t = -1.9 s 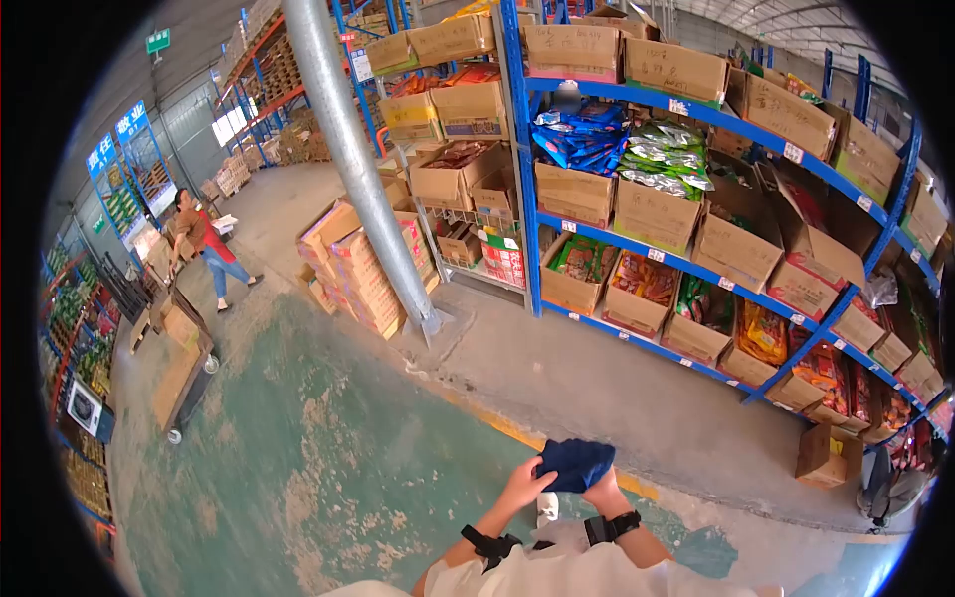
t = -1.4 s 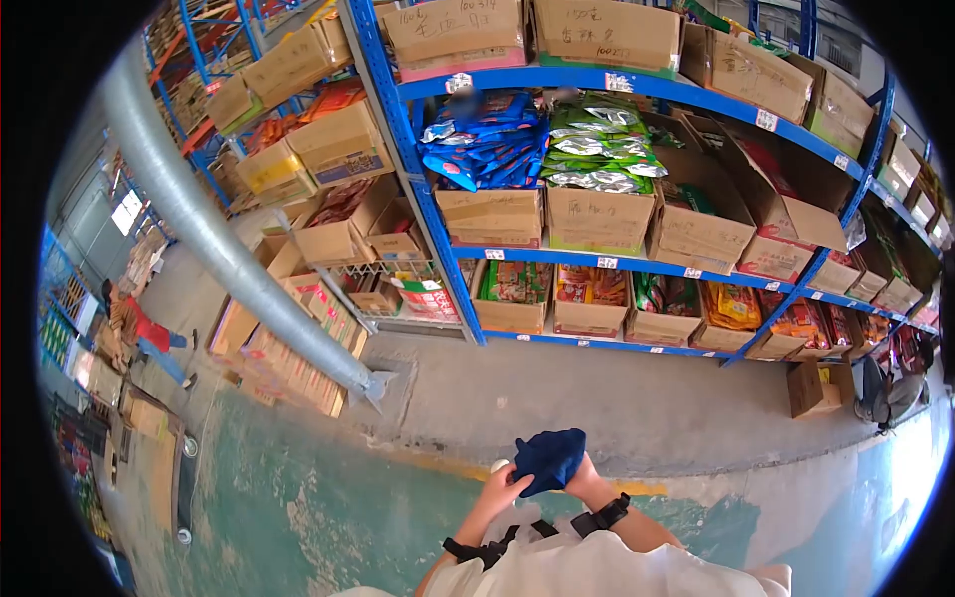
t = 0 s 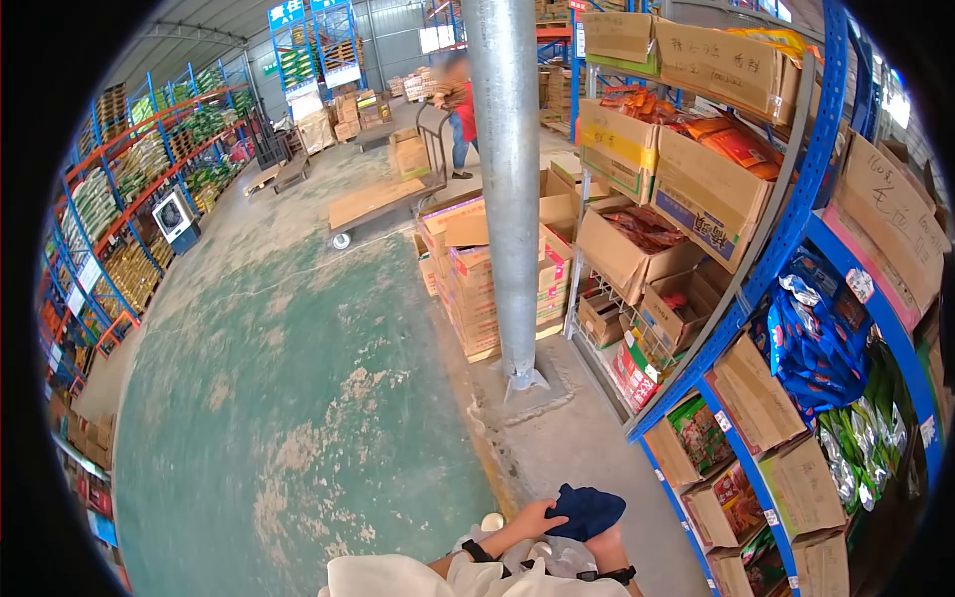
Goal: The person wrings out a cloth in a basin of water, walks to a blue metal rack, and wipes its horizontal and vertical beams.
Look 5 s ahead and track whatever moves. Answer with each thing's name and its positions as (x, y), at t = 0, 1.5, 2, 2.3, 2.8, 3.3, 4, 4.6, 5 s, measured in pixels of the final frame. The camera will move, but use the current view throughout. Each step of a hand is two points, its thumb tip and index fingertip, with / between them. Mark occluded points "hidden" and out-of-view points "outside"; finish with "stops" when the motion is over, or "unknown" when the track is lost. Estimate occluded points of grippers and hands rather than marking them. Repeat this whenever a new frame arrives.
dark blue cloth: (585, 512) (466, 425) (460, 398) (403, 355) (343, 296) (344, 235) (346, 181) (401, 142) (431, 127)
left hand: (568, 519)/(556, 511) (448, 428)/(450, 424) (443, 405)/(444, 404) (391, 361)/(397, 364) (333, 303)/(334, 309) (335, 242)/(336, 247) (338, 187)/(340, 190) (385, 152)/(388, 153) (415, 140)/(416, 142)
right hand: (609, 497)/(588, 491) (489, 416)/(473, 403) (480, 384)/(463, 375) (421, 342)/(407, 336) (353, 281)/(344, 283) (352, 222)/(344, 224) (352, 174)/(346, 175) (406, 136)/(403, 134) (438, 124)/(437, 123)

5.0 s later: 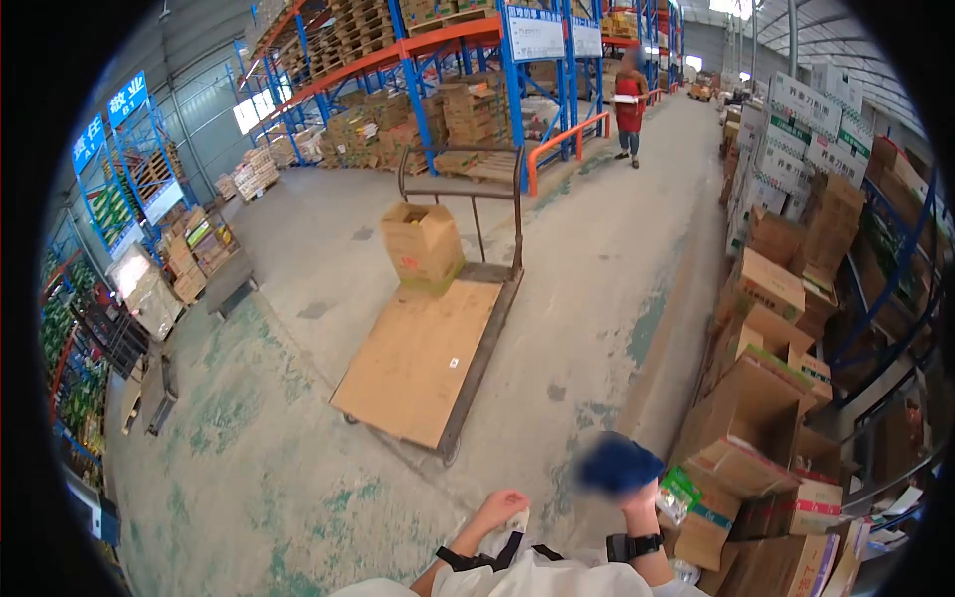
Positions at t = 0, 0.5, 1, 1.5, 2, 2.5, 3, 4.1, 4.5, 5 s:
dark blue cloth: (618, 467) (653, 314) (645, 204) (634, 158) (661, 141) (661, 131) (639, 115) (559, 85) (534, 78) (515, 69)
left hand: (527, 499)/(526, 498) (598, 332)/(596, 334) (592, 234)/(592, 240) (618, 172)/(617, 177) (658, 143)/(655, 148) (658, 132)/(656, 136) (636, 115)/(632, 117) (572, 103)/(571, 104) (559, 105)/(558, 106) (535, 104)/(534, 106)
right hand: (645, 451)/(627, 442) (673, 306)/(660, 297) (654, 198)/(647, 195) (642, 154)/(634, 152) (664, 134)/(657, 134) (663, 127)/(660, 127) (642, 112)/(637, 112) (561, 82)/(556, 82) (535, 80)/(532, 78) (511, 73)/(514, 67)

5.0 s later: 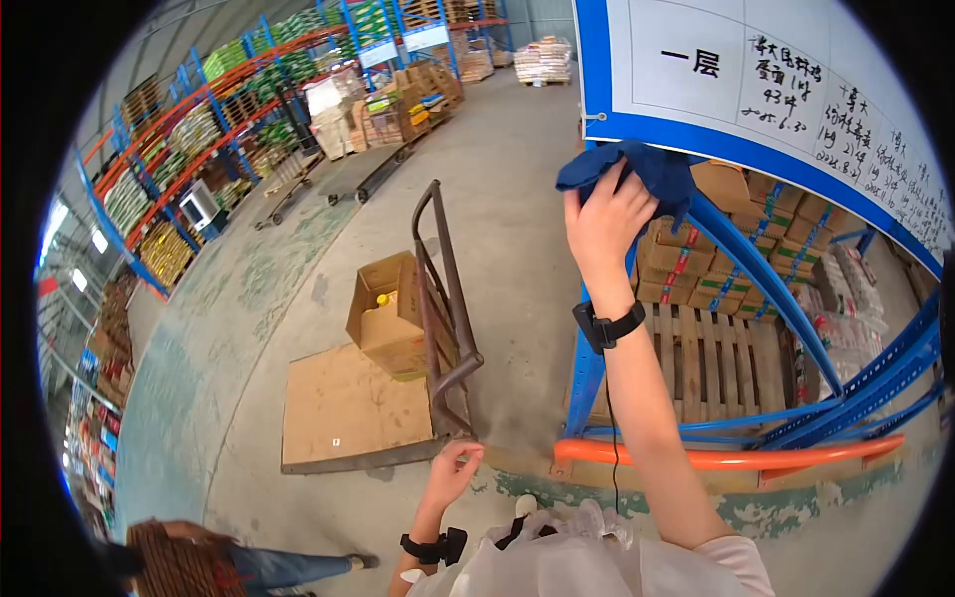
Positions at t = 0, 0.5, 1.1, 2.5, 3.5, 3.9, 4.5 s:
dark blue cloth: (633, 175) (610, 293) (624, 206) (583, 386) (581, 426) (579, 411) (616, 273)
left hand: (480, 454)/(481, 448) (540, 306)/(542, 298) (554, 204)/(558, 197) (603, 267)/(583, 232) (589, 277)/(568, 247) (583, 266)/(554, 239) (571, 254)/(585, 239)
right hand: (573, 188)/(617, 154) (577, 290)/(598, 280) (580, 226)/(607, 189) (576, 387)/(577, 381) (581, 423)/(579, 415) (583, 409)/(582, 401) (582, 280)/(614, 249)

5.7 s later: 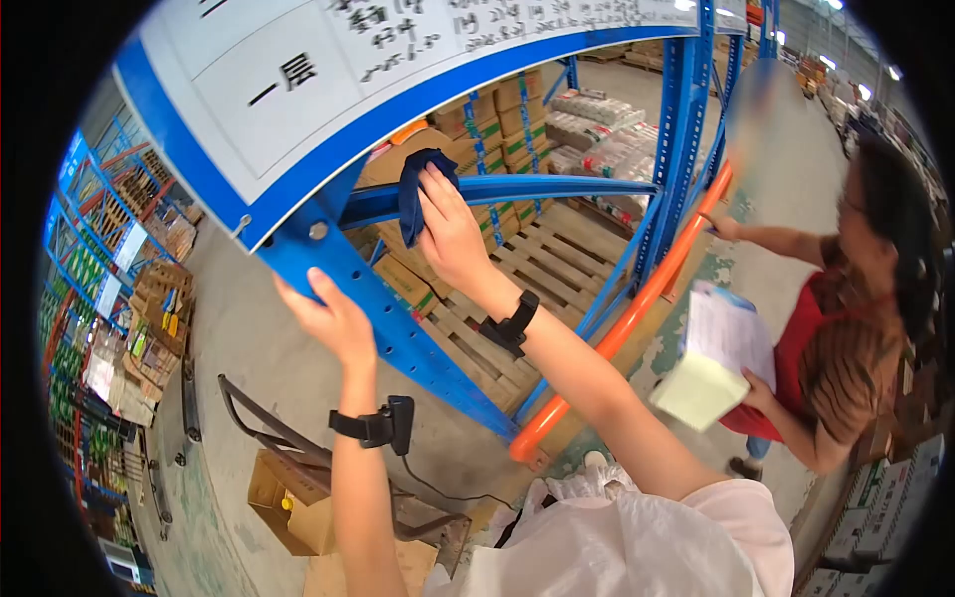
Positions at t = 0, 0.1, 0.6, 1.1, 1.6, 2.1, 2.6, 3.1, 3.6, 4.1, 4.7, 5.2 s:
dark blue cloth: (422, 191) (446, 185) (557, 173) (528, 162) (440, 188) (384, 216) (421, 201) (580, 180) (461, 183) (392, 197) (599, 179) (582, 174)
left hand: (310, 271)/(281, 261) (310, 271)/(283, 260) (307, 272)/(289, 260) (300, 280)/(275, 281) (306, 277)/(277, 273) (308, 278)/(278, 277) (306, 282)/(276, 281) (301, 294)/(288, 295) (306, 285)/(286, 287) (300, 294)/(279, 306) (299, 300)/(290, 304) (297, 299)/(281, 313)
right hand: (425, 223)/(416, 185) (450, 216)/(447, 176) (542, 193)/(553, 159) (511, 188)/(530, 143) (422, 202)/(417, 172) (359, 215)/(358, 191) (418, 207)/(406, 180) (583, 187)/(574, 168) (463, 195)/(457, 176) (381, 207)/(369, 191) (602, 191)/(597, 169) (581, 184)/(575, 170)

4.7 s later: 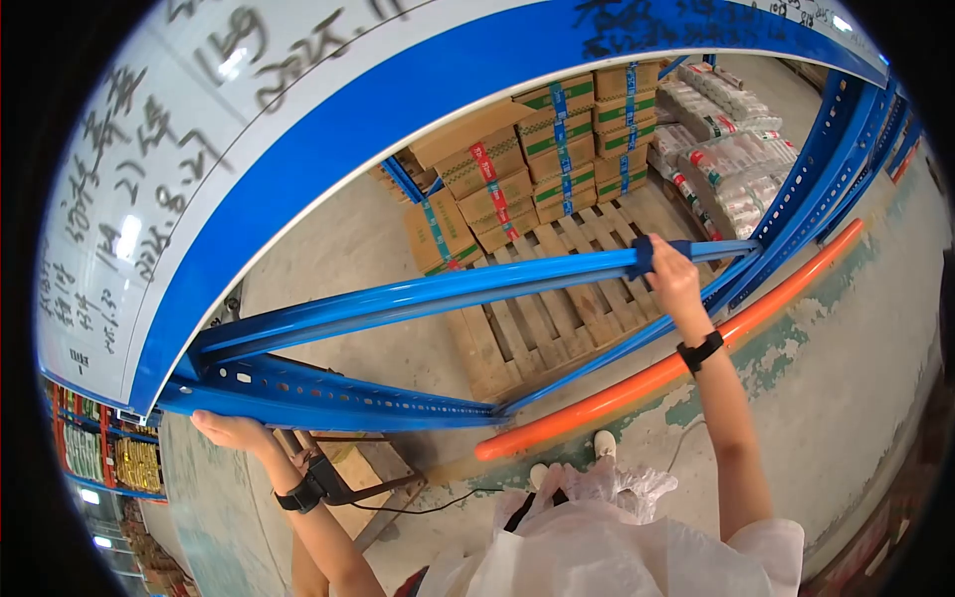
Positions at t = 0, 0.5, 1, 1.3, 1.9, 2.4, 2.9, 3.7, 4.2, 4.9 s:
dark blue cloth: (652, 255) (612, 260) (684, 252) (731, 246) (729, 245) (749, 241) (751, 242) (756, 243) (750, 237) (721, 241)
left hand: (196, 415)/(204, 390) (197, 410)/(200, 393) (196, 414)/(202, 393) (195, 412)/(199, 402) (212, 388)/(221, 387) (204, 388)/(206, 403) (188, 418)/(196, 441) unknown
right hand: (651, 273)/(653, 243) (603, 275)/(600, 253) (681, 272)/(685, 243) (727, 258)/(727, 241) (730, 249)/(733, 249) (746, 254)/(749, 245) (751, 247)/(752, 242) (755, 242)/(758, 241) (750, 237)/(752, 242) (709, 258)/(712, 249)

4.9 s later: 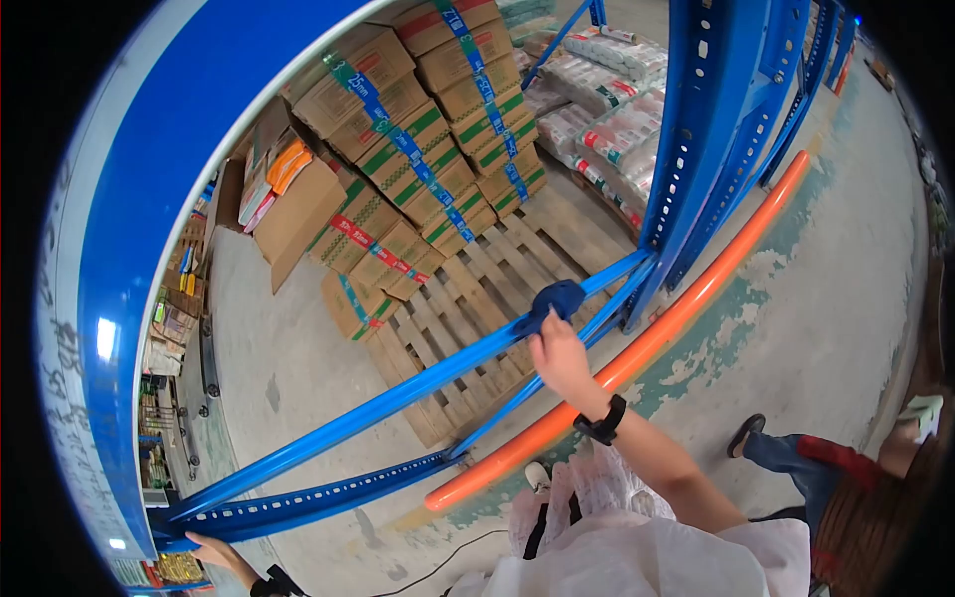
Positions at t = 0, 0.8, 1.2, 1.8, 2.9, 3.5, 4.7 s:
dark blue cloth: (554, 304) (388, 475) (259, 521) (186, 536) (218, 517) (287, 489) (301, 480)
right hand: (534, 335)/(543, 317) (401, 487)/(386, 476) (263, 524)/(248, 514) (195, 536)/(174, 533) (223, 513)/(208, 514) (294, 486)/(270, 479) (314, 478)/(281, 471)

